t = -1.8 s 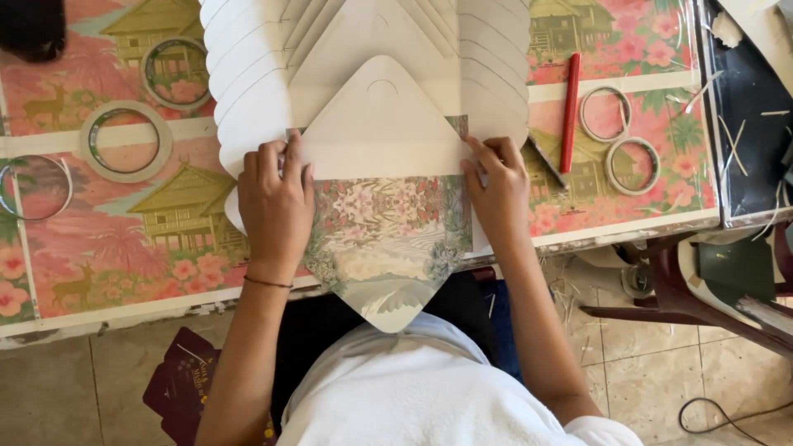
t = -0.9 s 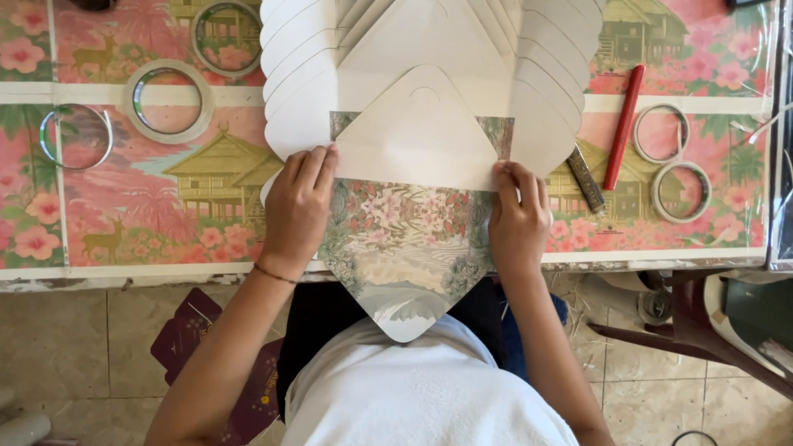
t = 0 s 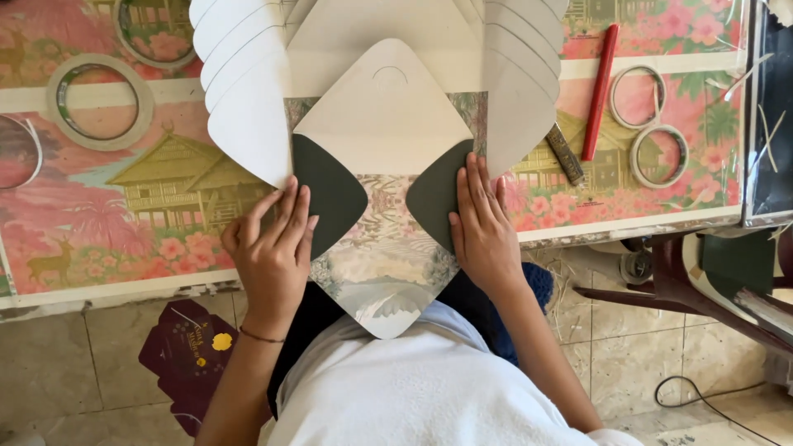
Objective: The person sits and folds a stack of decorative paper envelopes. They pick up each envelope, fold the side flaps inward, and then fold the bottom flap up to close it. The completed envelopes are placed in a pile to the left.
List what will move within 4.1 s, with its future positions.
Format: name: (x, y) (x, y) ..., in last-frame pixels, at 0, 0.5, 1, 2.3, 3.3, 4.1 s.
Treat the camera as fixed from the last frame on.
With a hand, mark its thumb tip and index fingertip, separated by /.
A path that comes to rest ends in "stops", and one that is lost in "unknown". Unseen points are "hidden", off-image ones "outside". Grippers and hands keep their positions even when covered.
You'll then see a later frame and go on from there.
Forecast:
green envelope with floral liner: (388, 198) (390, 195) (391, 193) (393, 195) (389, 213) (41, 212)
green envelope with floral liner: (387, 105) (387, 105) (387, 105) (387, 105) (387, 105) (378, 184)
left hand: (315, 214)/(308, 187) (313, 249)/(320, 185) (323, 236)/(317, 182) (333, 176)/(354, 129) (349, 210)/(343, 150) (192, 242)/(184, 211)
right hand: (451, 210)/(458, 169) (457, 238)/(453, 181) (445, 242)/(452, 184) (447, 207)/(435, 177) (383, 300)/(367, 238) (392, 311)/(382, 301)

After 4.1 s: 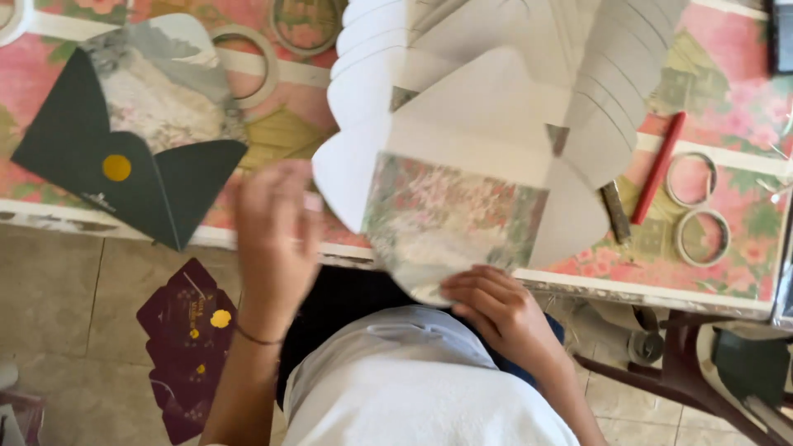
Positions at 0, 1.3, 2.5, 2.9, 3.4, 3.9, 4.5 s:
green envelope with floral liner: (456, 192) (452, 212) (449, 215) (451, 212) (443, 207) (447, 204) (443, 212)
left hand: (307, 196)/(309, 168) (363, 161)/(373, 156) (389, 233)/(400, 179) (373, 241)/(403, 177) (393, 199)/(406, 178) (397, 182)/(387, 148) (377, 172)/(446, 158)
right hand: (453, 305)/(443, 295) (578, 232)/(563, 214) (500, 258)/(513, 210) (501, 271)/(513, 208) (508, 208)/(515, 162) (506, 217)/(523, 169) (516, 213)/(478, 188)

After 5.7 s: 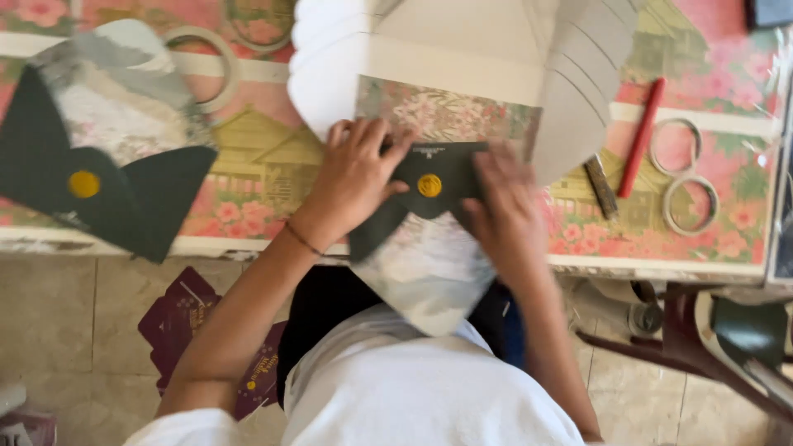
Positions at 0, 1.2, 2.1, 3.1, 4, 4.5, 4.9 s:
green envelope with floral liner: (429, 208) (110, 179) stops
green envelope with floral liner: (446, 111) (434, 200) (427, 205) (423, 223) (428, 215) stops
green envelope with floral liner: hidden (439, 184) (433, 183) (419, 194) stops
left hand: (402, 192)/(413, 138) (362, 151)/(357, 115) (363, 158)/(365, 143) (327, 221)/(305, 180) (370, 211)/(359, 182) (367, 239)/(365, 181) (369, 207)/(347, 159)
right hand: (466, 199)/(476, 158) (520, 182)/(537, 157) (519, 192)/(522, 170) (596, 259)/(580, 224) (483, 232)/(486, 194) (482, 270)/(483, 203) (493, 222)/(490, 198)

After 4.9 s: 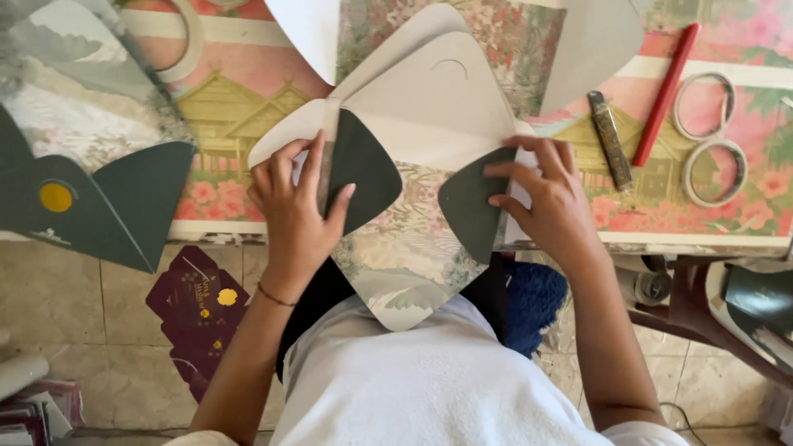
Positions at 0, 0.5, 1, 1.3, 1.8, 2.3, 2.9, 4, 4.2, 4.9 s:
green envelope with floral liner: (419, 192) (419, 186) (417, 193) (414, 197) (413, 202) (42, 105) (82, 146) stops
green envelope with floral liner: (406, 161) (406, 161) (406, 161) (406, 161) (406, 161) (410, 189) (407, 197) (409, 188) stops
left hand: (353, 185)/(324, 133) (351, 173)/(336, 138) (357, 171)/(404, 129) (355, 187)/(403, 145) (394, 188)/(403, 131) (18, 214)/outside (325, 148)/(323, 120) (308, 227)/(313, 194) (348, 206)/(337, 170) (334, 208)/(338, 159)
right hand: (490, 198)/(486, 171) (489, 205)/(509, 133) (481, 206)/(471, 186) (473, 216)/(447, 183) (392, 307)/(374, 255) (444, 226)/(453, 225) (499, 172)/(511, 142) (518, 233)/(498, 211) (487, 213)/(486, 170) (476, 244)/(474, 176)

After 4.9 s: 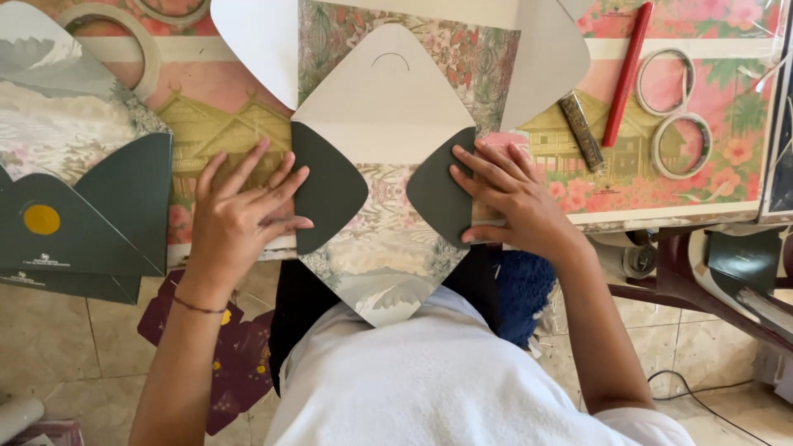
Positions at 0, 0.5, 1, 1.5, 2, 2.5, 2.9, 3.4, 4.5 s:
green envelope with floral liner: (387, 188) (387, 185) (387, 184) (386, 192) (386, 197) (7, 125) (26, 187) stops
green envelope with floral liner: (406, 37) (406, 37) (406, 37) (406, 37) (406, 37) (406, 37) (398, 70) (402, 210) (401, 211)
left hand: (312, 220)/(310, 171) (317, 188)/(284, 153) (317, 182)/(295, 158) (322, 178)/(359, 145) (356, 185)/(363, 135) (17, 247)/outside (177, 199)/(138, 195) (327, 188)/(317, 151) (314, 171)/(311, 142)
right hand: (457, 241)/(448, 174) (456, 195)/(452, 168) (459, 200)/(457, 131) (451, 205)/(424, 169) (372, 311)/(347, 254) (458, 199)/(474, 206) (448, 195)/(411, 185) (488, 184)/(493, 162) (500, 184)/(492, 162)

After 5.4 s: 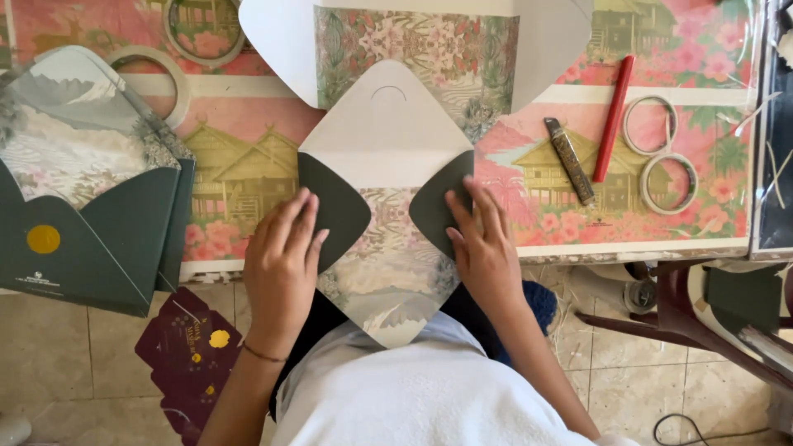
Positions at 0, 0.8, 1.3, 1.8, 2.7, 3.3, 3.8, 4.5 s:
green envelope with floral liner: (389, 208) (391, 200) (392, 203) (394, 201) (389, 207) (63, 154) (52, 204) (52, 204)
green envelope with floral liner: (415, 37) (415, 37) (415, 37) (415, 37) (415, 37) (415, 37) (408, 149) (397, 209)
left hand: (326, 230)/(318, 197) (313, 227)/(320, 180) (322, 210)/(329, 176) (331, 206)/(311, 177) (365, 196)/(374, 152) (30, 245)/outside (296, 210)/(286, 177) (321, 186)/(305, 156)
right hand: (451, 227)/(448, 194) (452, 253)/(439, 201) (454, 219)/(440, 202) (455, 216)/(459, 151) (375, 299)/(357, 247) (435, 183)/(425, 140) (418, 288)/(419, 265) (476, 182)/(483, 152)

